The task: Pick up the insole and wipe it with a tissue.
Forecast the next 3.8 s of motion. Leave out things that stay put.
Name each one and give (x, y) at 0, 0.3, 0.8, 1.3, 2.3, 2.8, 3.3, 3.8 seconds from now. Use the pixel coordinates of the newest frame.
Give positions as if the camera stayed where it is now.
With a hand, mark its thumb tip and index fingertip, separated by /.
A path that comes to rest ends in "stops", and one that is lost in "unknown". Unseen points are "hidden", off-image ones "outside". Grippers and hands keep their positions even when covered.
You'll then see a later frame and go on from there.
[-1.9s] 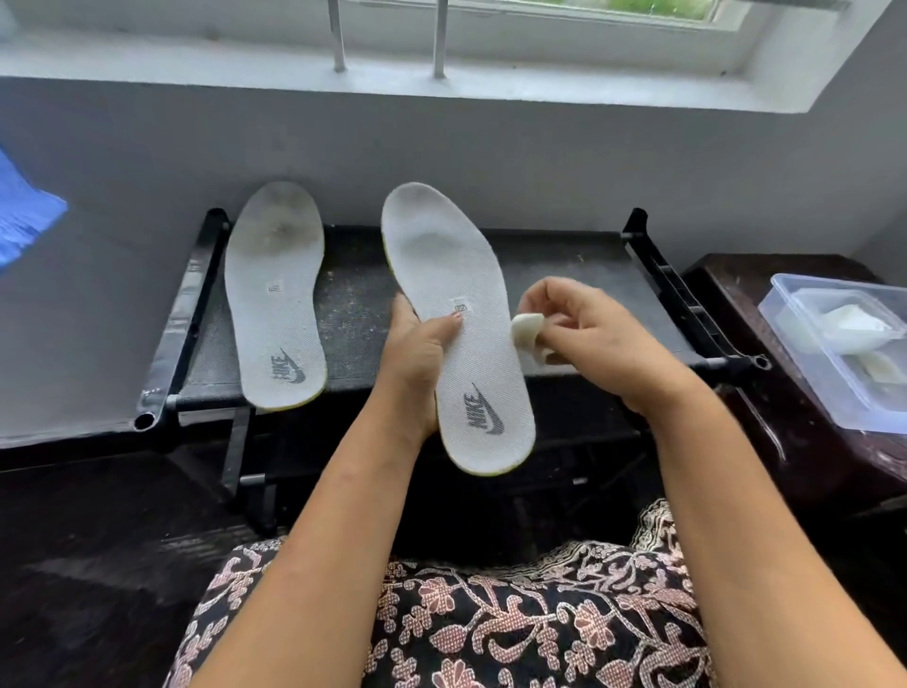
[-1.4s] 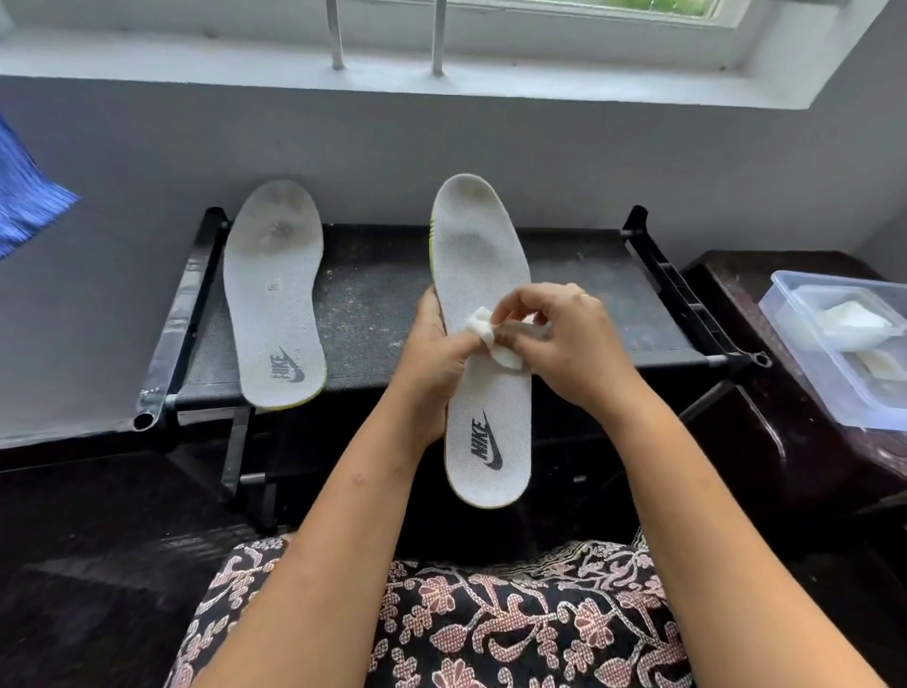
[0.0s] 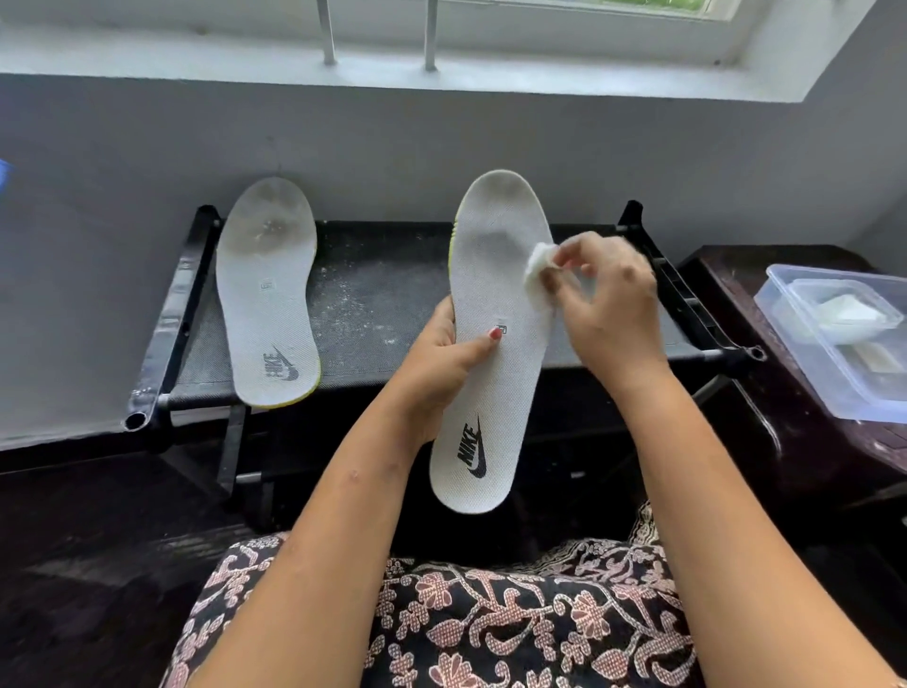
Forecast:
white Nike insole: (496, 343) (499, 364) (487, 345) (494, 354) (486, 358) (504, 384) (511, 396) (452, 330)
crumpled white tissue: (540, 267) (532, 283) (483, 297) (450, 302) (468, 286) (463, 273) (569, 220) (466, 322)
left hand: (500, 334)/(493, 294) (502, 338)/(510, 310) (485, 311)/(480, 280) (502, 344)/(498, 314) (499, 325)/(490, 283) (513, 346)/(507, 301) (519, 361)/(520, 296) (434, 313)/(424, 269)
right hand: (547, 265)/(553, 265) (540, 280)/(546, 275) (482, 301)/(486, 293) (458, 298)/(455, 293) (481, 286)/(482, 282) (464, 272)/(471, 266) (581, 221)/(587, 225) (455, 324)/(469, 322)

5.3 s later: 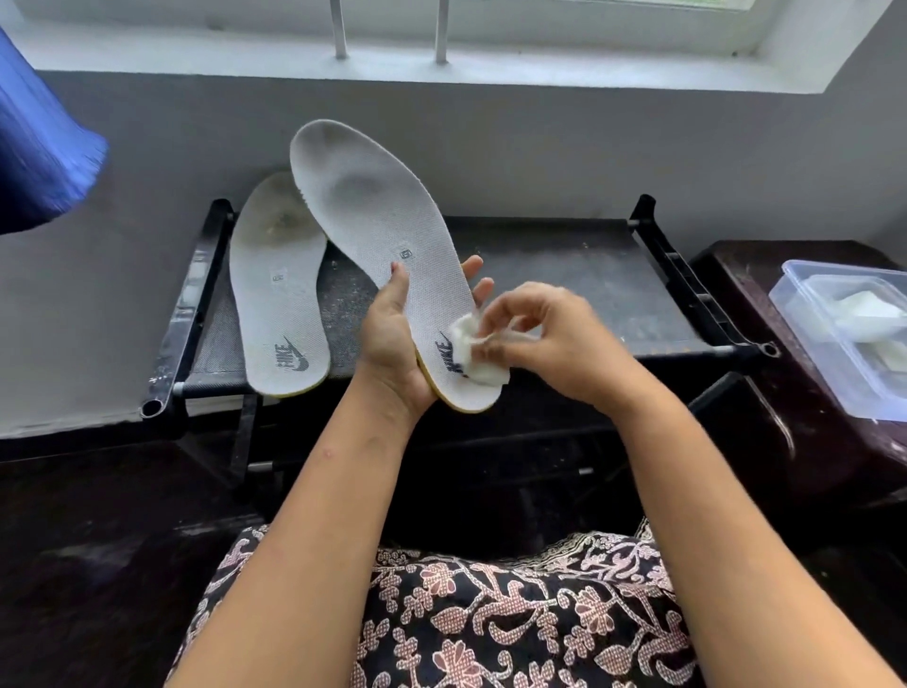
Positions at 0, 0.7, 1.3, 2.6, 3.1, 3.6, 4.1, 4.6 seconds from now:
white Nike insole: (408, 264) (415, 253) (417, 269) (355, 234) stops
white Nike insole: (278, 284) (278, 284) (278, 284) (278, 284) (309, 295) (346, 295) (512, 359) (528, 361)
crumpled white tissue: (475, 349) (478, 344) (538, 340) (440, 316) (305, 266) (320, 267) (501, 342) (537, 345)
left hand: (399, 267)/(475, 271) (417, 267)/(468, 273) (427, 284)/(432, 274) (356, 251)/(324, 204) (251, 265)/(217, 245) (278, 256)/(229, 250) (359, 238)/(438, 249) (408, 254)/(479, 249)
right hand: (466, 350)/(477, 338) (467, 343)/(477, 333) (531, 342)/(535, 329) (432, 302)/(440, 311) (306, 253)/(315, 262) (309, 258)/(328, 272) (492, 349)/(500, 342) (528, 344)/(534, 339)

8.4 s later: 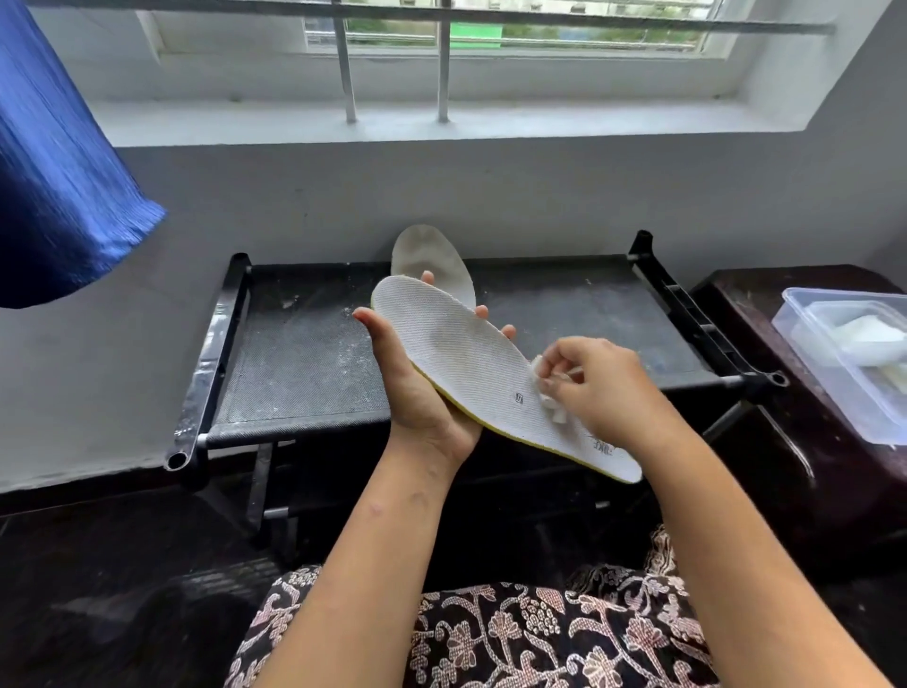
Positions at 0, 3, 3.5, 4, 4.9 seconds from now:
white Nike insole: hidden hidden hidden (427, 336) (444, 307)
crumpled white tissue: (548, 386) (405, 377) (416, 385) (451, 348) (446, 337)
right hand: (541, 380)/(538, 382) (430, 390)/(403, 365) (435, 395)/(409, 385) (480, 369)/(463, 330) (445, 340)/(445, 334)

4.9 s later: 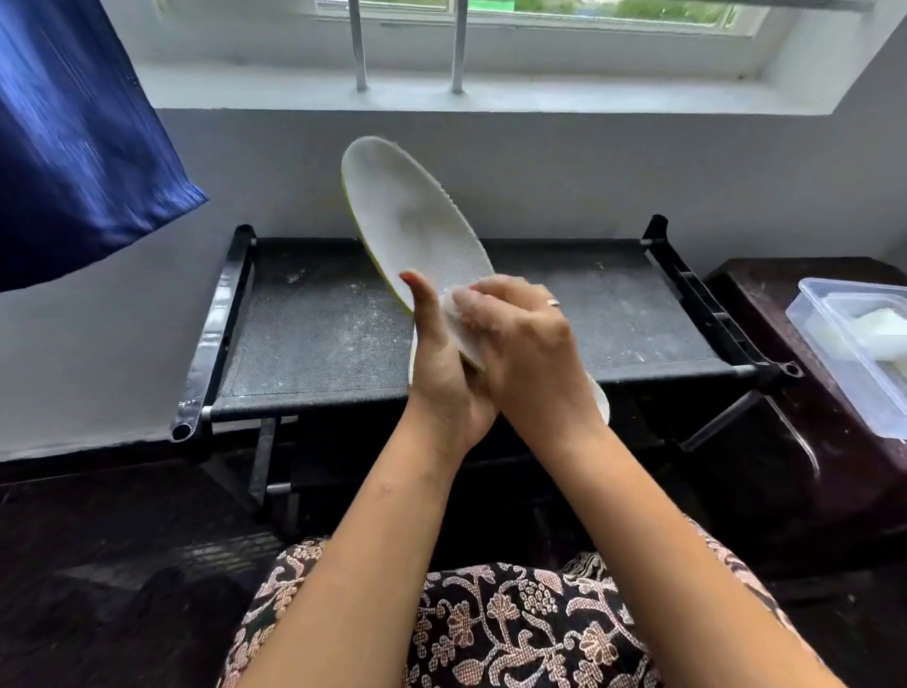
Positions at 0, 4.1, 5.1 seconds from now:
white Nike insole: (456, 284) hidden (402, 283)
crumpled white tissue: (458, 315) (505, 396) (526, 348)
right hand: (457, 318)/(456, 312) (485, 378)/(489, 378) (504, 324)/(511, 329)

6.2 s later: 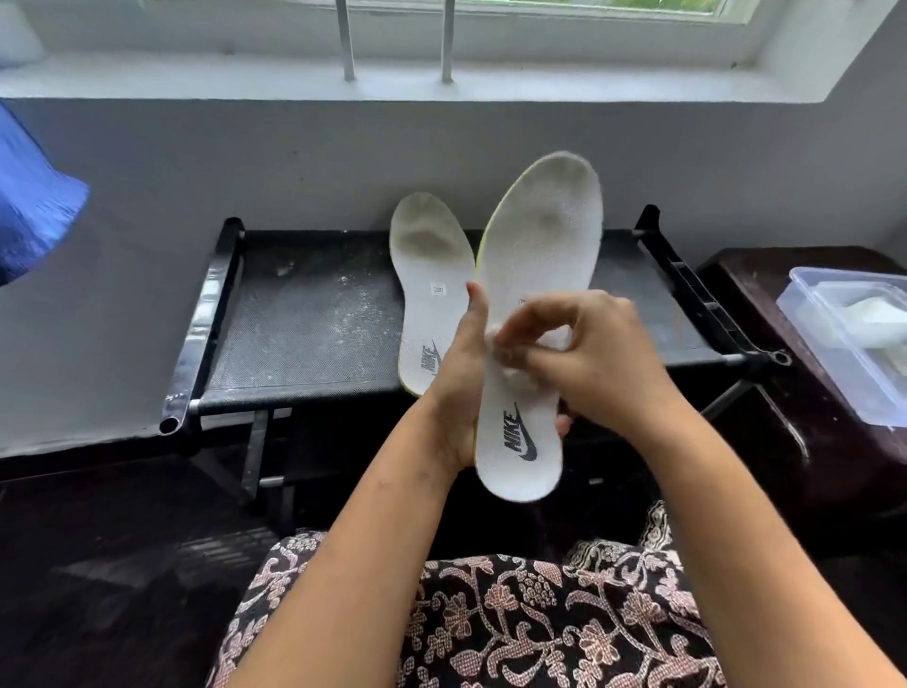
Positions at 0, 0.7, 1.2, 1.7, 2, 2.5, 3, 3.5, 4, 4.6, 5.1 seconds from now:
white Nike insole: (527, 329) (535, 385) (557, 387) (565, 411) (578, 419) (576, 420) (575, 414) (569, 390) (585, 392) (613, 392) (685, 345)
crumpled white tissue: (500, 343) (520, 359) (580, 285) (553, 285) (516, 301) (587, 248) (566, 274) (555, 300) (666, 316) (792, 347) outside
left hand: (481, 282)/(581, 325) (508, 298)/(565, 341) (549, 343)/(561, 329) (555, 365)/(557, 317) (563, 374)/(568, 306) (561, 373)/(562, 305) (563, 368)/(554, 297) (548, 349)/(537, 285) (582, 365)/(553, 308) (627, 356)/(590, 326) (695, 304)/(654, 276)
right hand: (499, 342)/(495, 343) (526, 354)/(512, 342) (584, 278)/(575, 276) (561, 291)/(549, 288) (522, 295)/(519, 298) (590, 221)/(591, 232) (563, 251)/(570, 265) (544, 279)/(554, 294) (664, 296)/(682, 296) (789, 333)/(813, 326) outside

